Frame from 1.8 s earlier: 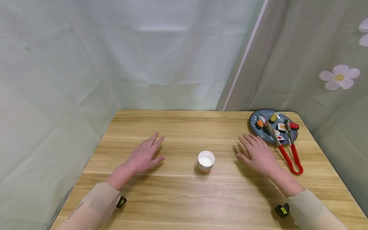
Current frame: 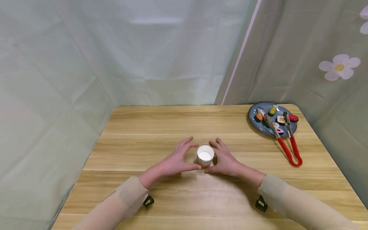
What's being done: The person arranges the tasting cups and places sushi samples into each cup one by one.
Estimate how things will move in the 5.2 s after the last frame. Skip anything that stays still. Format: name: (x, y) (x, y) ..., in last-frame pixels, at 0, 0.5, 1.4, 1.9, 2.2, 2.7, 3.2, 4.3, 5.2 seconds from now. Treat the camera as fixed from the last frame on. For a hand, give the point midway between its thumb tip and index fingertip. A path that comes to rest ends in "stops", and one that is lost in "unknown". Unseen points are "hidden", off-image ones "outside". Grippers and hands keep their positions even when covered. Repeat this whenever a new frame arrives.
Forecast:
white paper cup with red pattern: (205, 155) (205, 155) (212, 154) (212, 154) (212, 154) (211, 153) (209, 145) (170, 117) (169, 115)
left hand: (193, 156) (195, 156) (200, 153) (205, 152) (206, 154) (206, 154) (203, 145) (164, 116) (162, 114)

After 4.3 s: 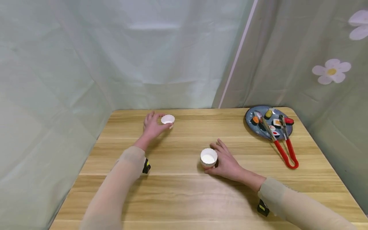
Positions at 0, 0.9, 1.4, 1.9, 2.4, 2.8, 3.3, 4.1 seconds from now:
left hand: (161, 120) (159, 117) (159, 118) (159, 118) (156, 113) (161, 116) (173, 124) (194, 148)

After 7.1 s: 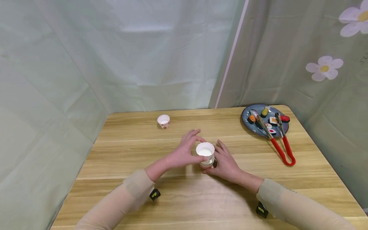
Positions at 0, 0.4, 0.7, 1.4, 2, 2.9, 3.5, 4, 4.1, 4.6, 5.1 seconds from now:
white paper cup with pale pattern: (205, 151) (202, 145) (198, 138) (183, 122) (181, 120) stops
left hand: (200, 152) (197, 146) (192, 139) (178, 122) (174, 119) (175, 119) (174, 118) (174, 112) (175, 112) (182, 118) (189, 135)

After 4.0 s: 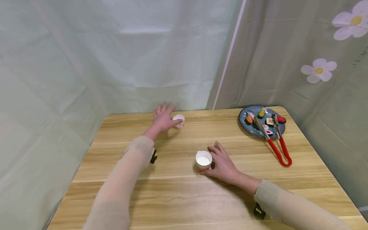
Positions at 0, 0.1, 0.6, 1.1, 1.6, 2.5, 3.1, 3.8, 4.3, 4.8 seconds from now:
left hand: (172, 113) (173, 113) (180, 119) (187, 136) (191, 151) (196, 159) stops

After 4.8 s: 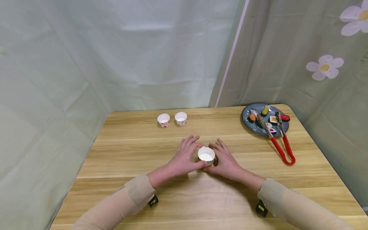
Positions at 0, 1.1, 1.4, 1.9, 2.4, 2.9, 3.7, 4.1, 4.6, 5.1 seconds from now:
green paper cup with uneven rim: (206, 155) (206, 155) (206, 154) (206, 154) (206, 150) (201, 139) (197, 122) (200, 120) (198, 121) (197, 119)
left hand: (199, 155) (199, 154) (198, 154) (199, 154) (198, 149) (193, 138) (189, 120) (193, 119) (191, 120) (189, 117)

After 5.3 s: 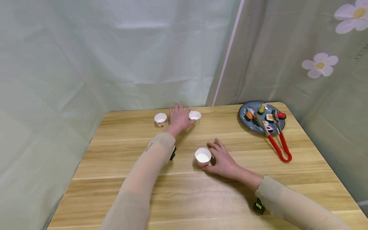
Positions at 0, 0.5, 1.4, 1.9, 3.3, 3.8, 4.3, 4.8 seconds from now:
green paper cup: (203, 156) (203, 156) (203, 156) (203, 156) (203, 156) (204, 156) (204, 155) (203, 148)
left hand: (187, 115) (188, 110) (189, 126) (193, 150) (198, 156) (198, 156) (198, 155) (197, 148)

